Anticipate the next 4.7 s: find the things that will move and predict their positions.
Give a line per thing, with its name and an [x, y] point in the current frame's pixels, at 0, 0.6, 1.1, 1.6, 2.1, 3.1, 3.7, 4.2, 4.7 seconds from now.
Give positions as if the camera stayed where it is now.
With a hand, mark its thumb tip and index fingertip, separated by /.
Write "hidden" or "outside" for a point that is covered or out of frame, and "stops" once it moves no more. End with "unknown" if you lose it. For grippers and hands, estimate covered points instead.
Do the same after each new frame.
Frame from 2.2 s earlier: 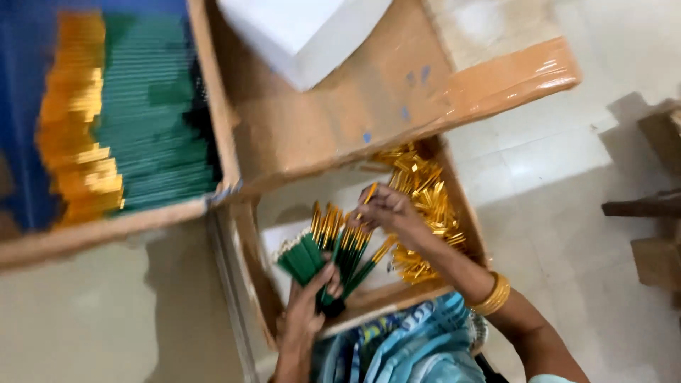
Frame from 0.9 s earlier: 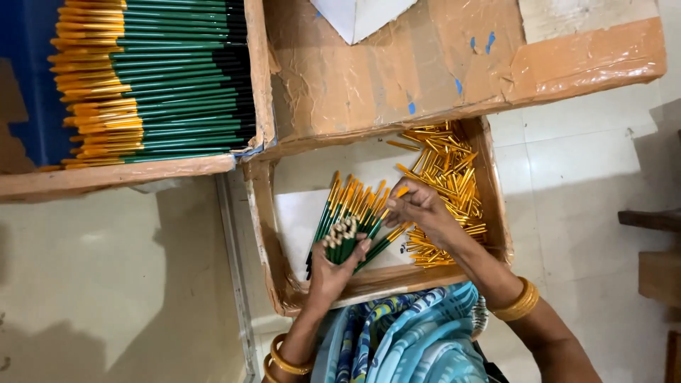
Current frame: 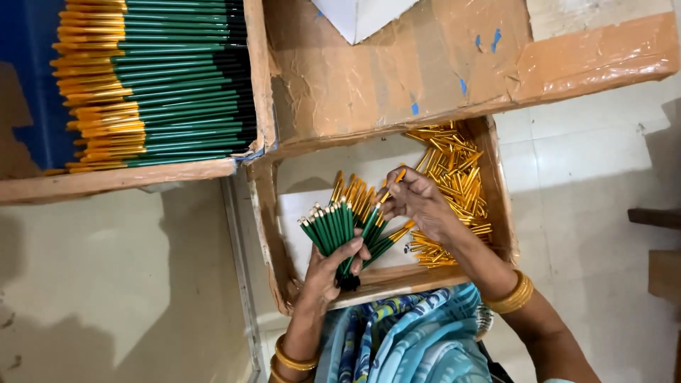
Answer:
bundle of green brush handles: [335, 236] [321, 244] [315, 236] [333, 236] [314, 243] [331, 239] [308, 243] [337, 239] [318, 230]
bunch of green brushes with gold tips: [362, 218] [362, 218] [362, 218] [362, 218] [362, 218] [362, 218] [316, 211] [301, 210] [301, 210]
gold brush tip: hidden hidden [390, 162] [385, 192] hidden hidden hidden hidden hidden
left hand: [357, 241]/[357, 231] [336, 241]/[327, 234] [340, 240]/[337, 224] [360, 239]/[359, 226] [336, 245]/[335, 244] [357, 242]/[359, 232] [334, 243]/[333, 241] [356, 249]/[356, 233] [341, 237]/[339, 232]
right hand: [394, 185]/[390, 187] [404, 159]/[397, 147] [383, 169]/[382, 166] [380, 198]/[379, 200] [401, 162]/[403, 148] [388, 194]/[387, 193] [345, 244]/[329, 224] [424, 147]/[427, 153] [405, 159]/[402, 151]

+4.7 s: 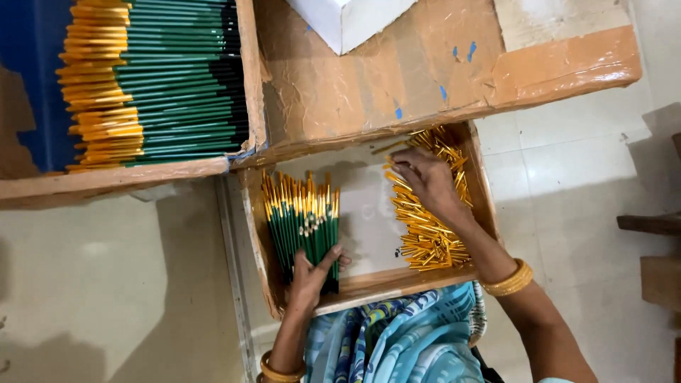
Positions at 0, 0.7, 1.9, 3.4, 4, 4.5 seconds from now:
bundle of green brush handles: [315, 240] [337, 248] [308, 247] [319, 244] [349, 250] [309, 244]
gold brush tip: [392, 163] [379, 202] [347, 201] [347, 201] [347, 201] hidden
gold brush tip: hidden hidden hidden [382, 180] [373, 209] hidden
left hand: [337, 247]/[335, 242] [359, 246]/[356, 239] [331, 248]/[327, 235] [343, 247]/[342, 234] [357, 257]/[353, 245] [331, 250]/[332, 239]
right hand: [398, 170]/[395, 163] [377, 200]/[378, 205] [380, 157]/[377, 145] [379, 185]/[375, 184] [370, 213]/[369, 216] [400, 162]/[399, 162]

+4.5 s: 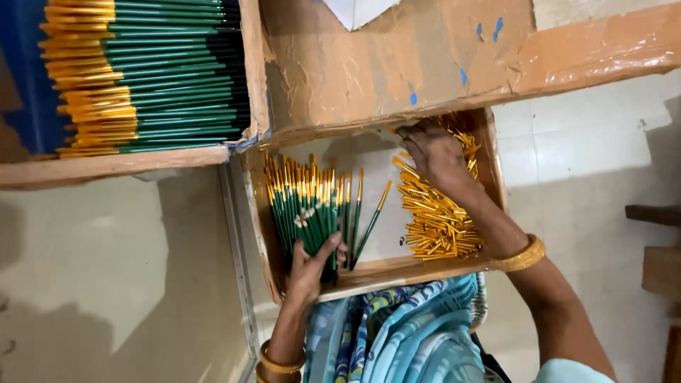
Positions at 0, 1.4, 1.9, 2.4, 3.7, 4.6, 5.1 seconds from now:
bundle of green brush handles: [313, 232] [329, 236] [346, 237] [319, 243] [336, 242] [334, 231] [333, 241]
gold brush tip: hidden [395, 175] [388, 196] hidden hidden hidden hidden
left hand: [336, 239]/[337, 227] [350, 240]/[353, 224] [369, 241]/[370, 230] [334, 250]/[334, 240] [340, 250]/[336, 234] [354, 237]/[360, 226] [338, 247]/[335, 234]
right hand: [410, 148]/[409, 148] [394, 176]/[390, 177] [386, 195]/[387, 196] [424, 158]/[423, 148] [396, 179]/[397, 177] [389, 189]/[388, 190] [397, 172]/[390, 164]

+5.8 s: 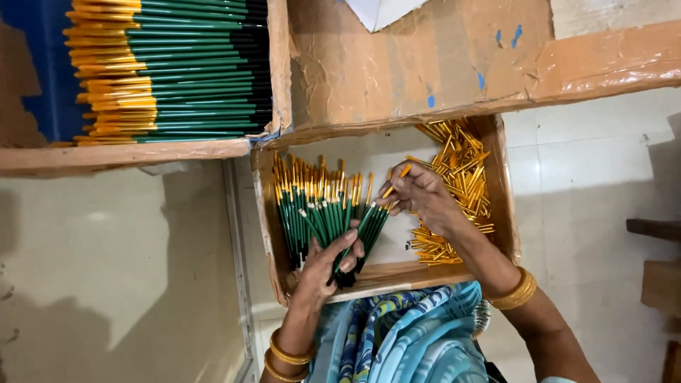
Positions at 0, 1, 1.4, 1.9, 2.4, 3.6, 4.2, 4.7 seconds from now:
bundle of green brush handles: [331, 232] [318, 240] [339, 232] [345, 237] [324, 239] [341, 244] [324, 232] [337, 231]
gold brush tip: hidden hidden [410, 171] [394, 198] hidden hidden hidden hidden
left hand: [351, 235]/[355, 222] [334, 247]/[331, 244] [360, 235]/[365, 221] [370, 236]/[371, 227] [338, 246]/[339, 236] [331, 254]/[336, 225] [339, 240]/[339, 230] [361, 234]/[367, 223]
right hand: [397, 179]/[396, 184] [411, 155]/[419, 163] [406, 175]/[404, 175] [391, 198]/[390, 198] [420, 161]/[421, 163] [425, 172]/[419, 165] [428, 153]/[427, 148] [406, 184]/[401, 187]

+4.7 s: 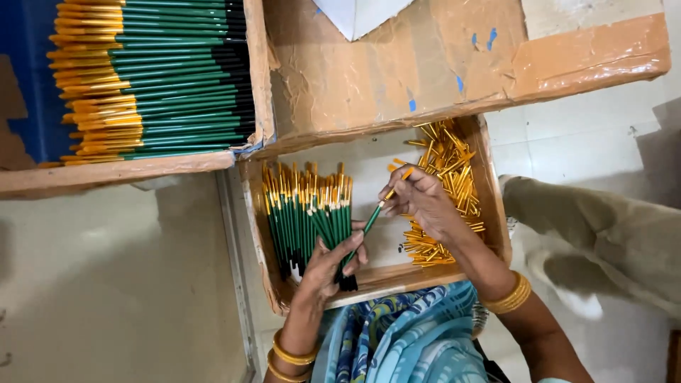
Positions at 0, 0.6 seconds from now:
gold brush tip: [398, 184] [372, 198]
left hand: [357, 235]/[363, 224] [343, 243]/[345, 230]
right hand: [400, 183]/[394, 186] [393, 176]/[395, 169]

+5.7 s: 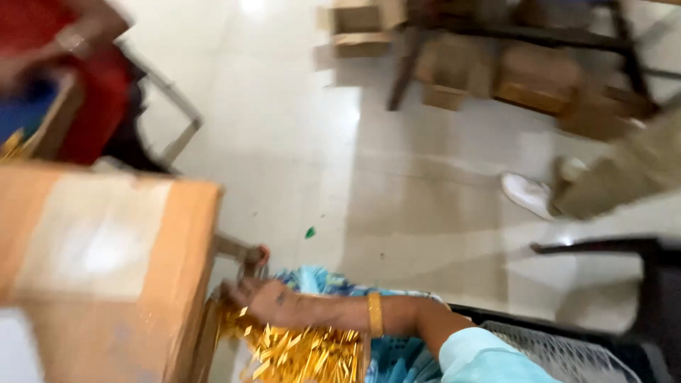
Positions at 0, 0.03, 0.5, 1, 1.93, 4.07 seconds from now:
shallow cardboard tray: [282, 356] [286, 359] outside [290, 364] stops
right hand: [250, 309]/[226, 280] [254, 304]/[229, 277] [262, 293]/[251, 285] [252, 354]/[228, 358] [247, 368]/[249, 368] [233, 325]/[235, 316]

